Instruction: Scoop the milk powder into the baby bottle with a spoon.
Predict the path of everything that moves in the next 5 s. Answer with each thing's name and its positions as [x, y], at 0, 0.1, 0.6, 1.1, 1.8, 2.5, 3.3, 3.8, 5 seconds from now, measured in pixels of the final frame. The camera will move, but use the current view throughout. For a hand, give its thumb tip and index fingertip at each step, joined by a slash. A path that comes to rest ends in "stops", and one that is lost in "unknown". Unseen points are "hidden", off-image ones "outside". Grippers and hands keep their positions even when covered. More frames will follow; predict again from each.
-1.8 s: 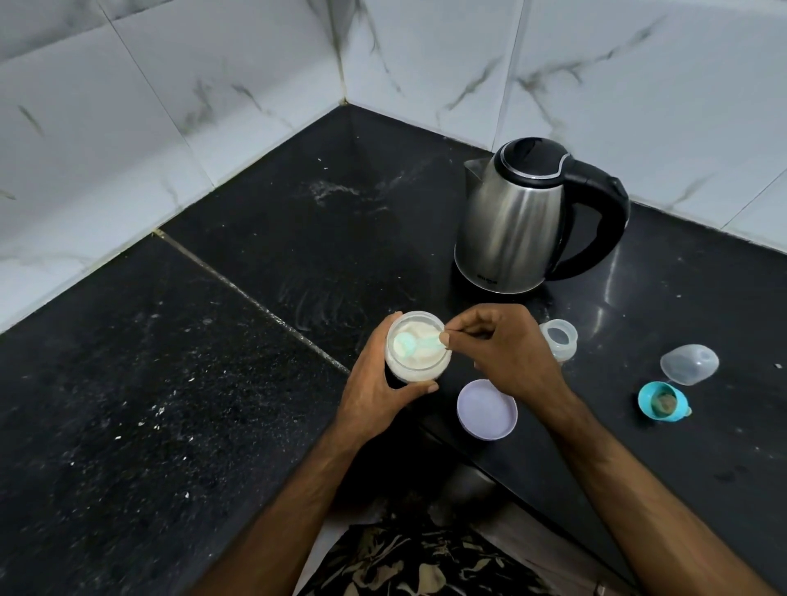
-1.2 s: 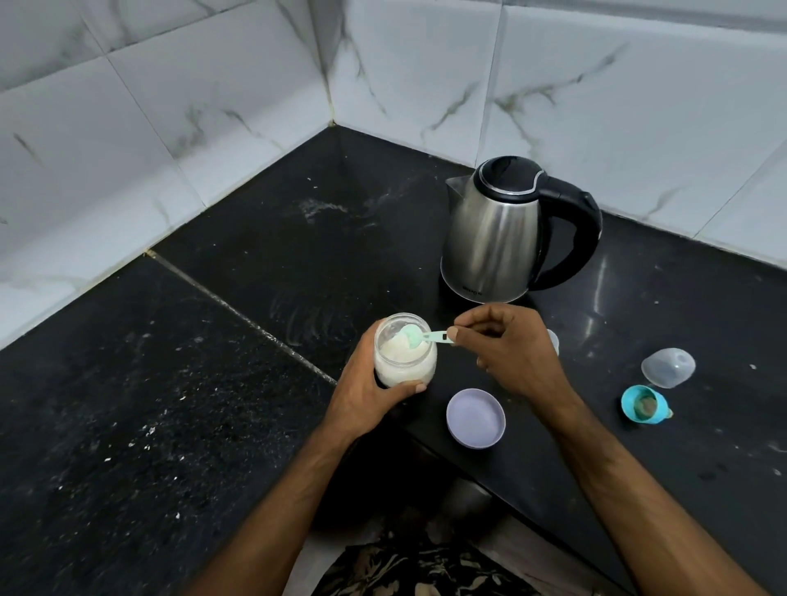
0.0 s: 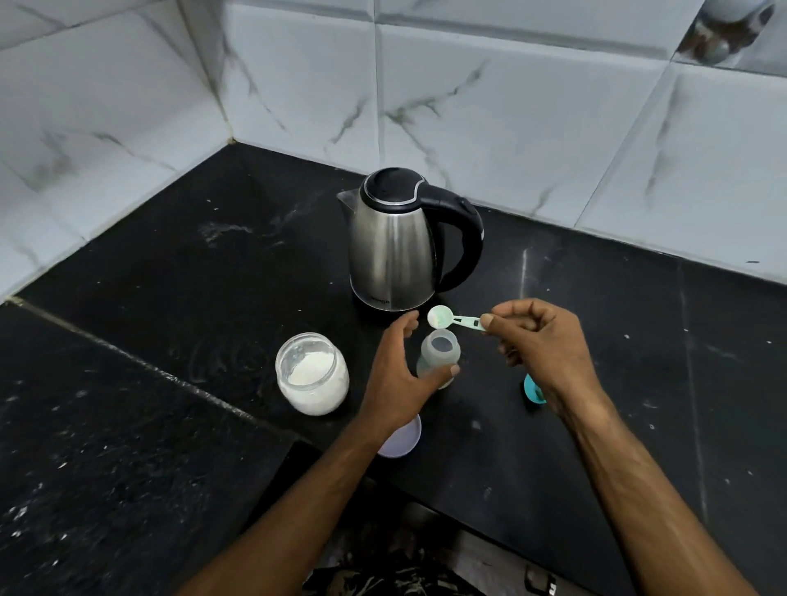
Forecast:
mint green measuring spoon: [456, 320] [458, 324] [464, 335] [462, 337] [455, 342] [451, 341] [445, 347] stops
left hand: [458, 371]/[419, 316] [462, 375]/[429, 327] [458, 374]/[436, 335] stops
right hand: [483, 318]/[491, 315] [484, 323]/[492, 321] [488, 331]/[497, 332] [482, 330]/[490, 331] [469, 337]/[469, 337] [459, 334]/[453, 330] [450, 351]/[447, 340] stops

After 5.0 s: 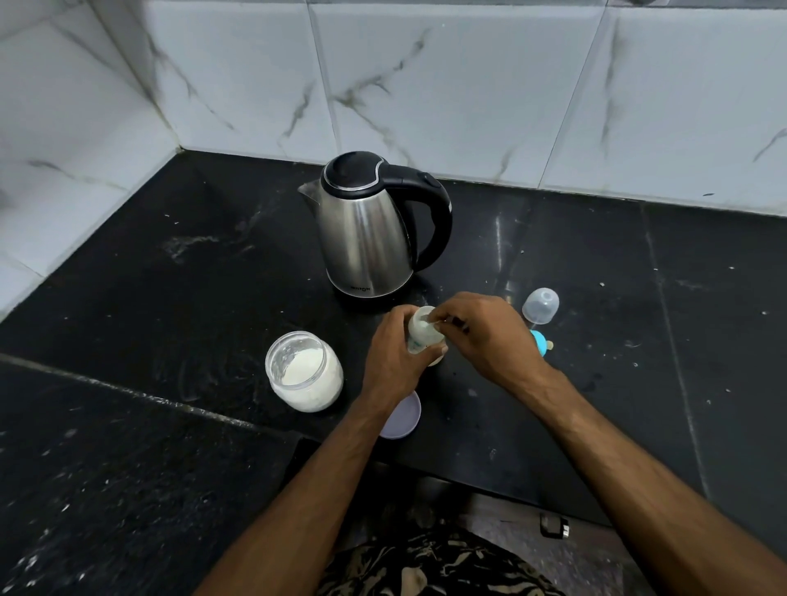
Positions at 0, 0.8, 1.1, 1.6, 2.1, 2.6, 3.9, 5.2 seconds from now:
mint green measuring spoon: [430, 321] [443, 304] [446, 306] [445, 297] [415, 302] [329, 332] [302, 365] [297, 375]
left hand: [447, 347]/[423, 313] [445, 345]/[422, 313] [446, 346]/[421, 314] [452, 347]/[419, 315] [418, 374]/[389, 336] [395, 395]/[370, 364] [387, 391]/[374, 379] [418, 359]/[396, 328]
right hand: [437, 321]/[431, 311] [466, 287]/[463, 281] [476, 291]/[476, 285] [481, 285]/[480, 279] [450, 291]/[448, 284] [357, 308]/[354, 303] [304, 346]/[303, 352] [392, 284]/[391, 294]

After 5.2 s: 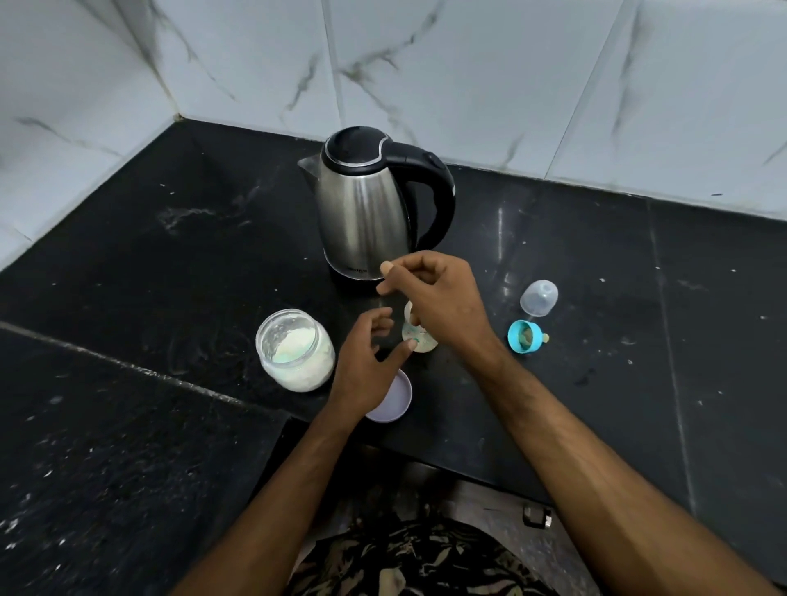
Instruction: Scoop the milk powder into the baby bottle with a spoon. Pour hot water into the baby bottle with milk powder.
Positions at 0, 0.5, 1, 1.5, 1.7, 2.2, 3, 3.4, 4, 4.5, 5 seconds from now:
steel electric kettle with black handle: [365, 205] [365, 205] [365, 205] [365, 205] [365, 205] [365, 205] [369, 205] [398, 200] [477, 209] [493, 220] [498, 225]
clear baby bottle: [418, 331] [418, 331] [418, 331] [423, 320] [423, 319] [414, 313] [415, 312] [415, 313] [413, 314] [412, 312] [408, 308]
left hand: [412, 344]/[392, 311] [398, 336]/[378, 308] [413, 338]/[393, 306] [441, 333]/[412, 298] [441, 331]/[418, 298] [429, 324]/[410, 293] [437, 322]/[409, 289] [437, 322]/[410, 291] [431, 326]/[409, 292] [428, 323]/[406, 294] [425, 318]/[404, 288]
right hand: [390, 265]/[388, 276] [452, 251]/[441, 273] [476, 261]/[468, 280] [454, 231]/[449, 246] [453, 214]/[450, 227] [432, 153]/[435, 171] [403, 152]/[429, 193] [448, 130]/[472, 179] [526, 114]/[565, 156] [507, 131]/[559, 147] [491, 154]/[535, 168]

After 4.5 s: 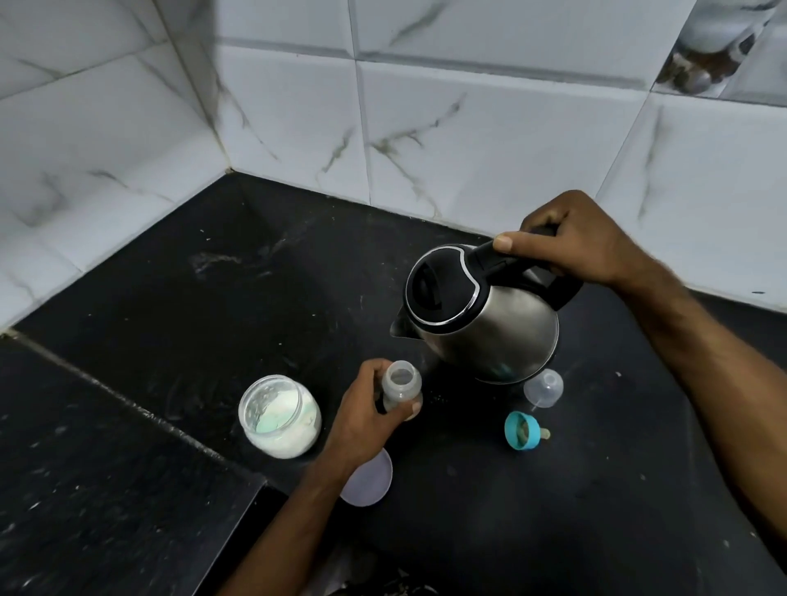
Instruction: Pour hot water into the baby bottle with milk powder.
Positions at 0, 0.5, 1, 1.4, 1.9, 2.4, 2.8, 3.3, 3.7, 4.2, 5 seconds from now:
right hand: [490, 242]/[555, 252] [474, 261]/[528, 270] [464, 272]/[525, 276] [456, 280]/[527, 276] [448, 280]/[518, 272] [449, 281]/[521, 272] [448, 281]/[510, 276] [450, 278]/[514, 271] [448, 279]/[513, 273] [445, 281]/[510, 271] [450, 275]/[516, 267]

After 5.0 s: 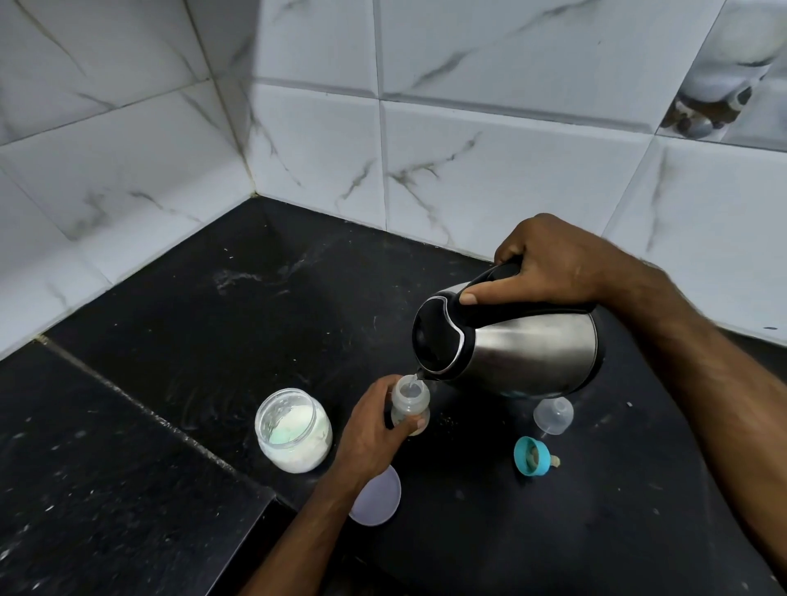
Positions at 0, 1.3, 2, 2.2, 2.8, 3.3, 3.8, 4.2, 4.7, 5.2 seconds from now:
steel electric kettle with black handle: [505, 338] [507, 336] [509, 336] [508, 336] [508, 337] [509, 336] [507, 337] [506, 341] [503, 333] [435, 297]
right hand: [466, 297]/[528, 292] [465, 294]/[532, 283] [465, 296]/[534, 282] [464, 295]/[532, 283] [464, 295]/[531, 283] [466, 293]/[534, 285] [465, 294]/[534, 282] [464, 298]/[525, 293] [497, 267]/[562, 269] [466, 223]/[511, 266]

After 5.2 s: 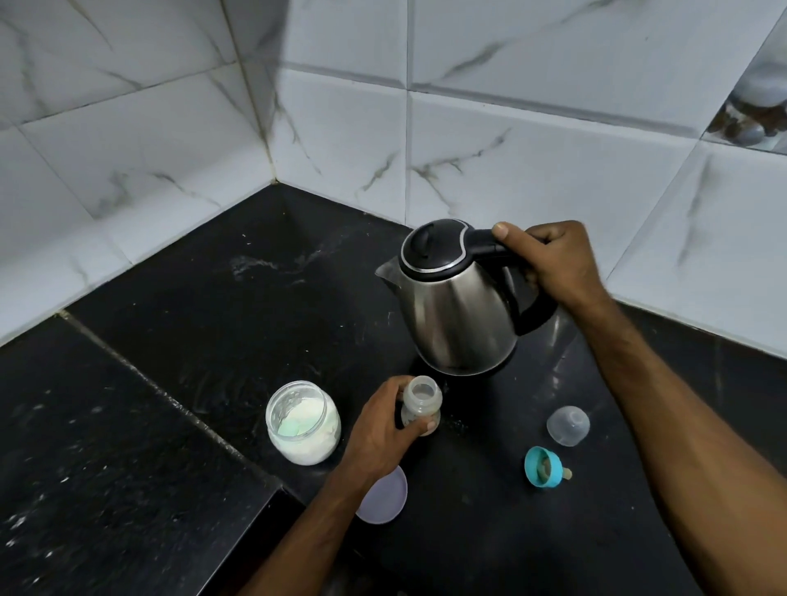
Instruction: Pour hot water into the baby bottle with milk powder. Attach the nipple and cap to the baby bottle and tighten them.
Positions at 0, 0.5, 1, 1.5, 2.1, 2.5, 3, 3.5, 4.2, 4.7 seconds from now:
steel electric kettle with black handle: [456, 299] [394, 299] [391, 306] stops
clear baby bottle: [422, 404] [422, 404] [422, 405] [422, 406] [454, 429] [452, 439] [453, 440] [450, 447] stops
teal bottle ring with nipple: [545, 468] [545, 468] [545, 468] [545, 468] [542, 470] [532, 469] [484, 439] [456, 429] stops
left hand: [431, 420]/[420, 383] [433, 419]/[422, 383] [431, 421]/[422, 383] [432, 422]/[424, 385] [462, 449]/[452, 405] [463, 461]/[452, 413] [462, 460]/[457, 413] [460, 458]/[454, 414] [466, 461]/[455, 414] [466, 460]/[454, 412]
right hand: [495, 225]/[538, 272] [443, 242]/[468, 291] [439, 256]/[460, 301] [492, 277]/[480, 286] [534, 448]/[553, 438] [519, 492]/[527, 452] [477, 453]/[487, 407] [451, 440]/[447, 400] [450, 443]/[446, 405] [452, 452]/[460, 410]

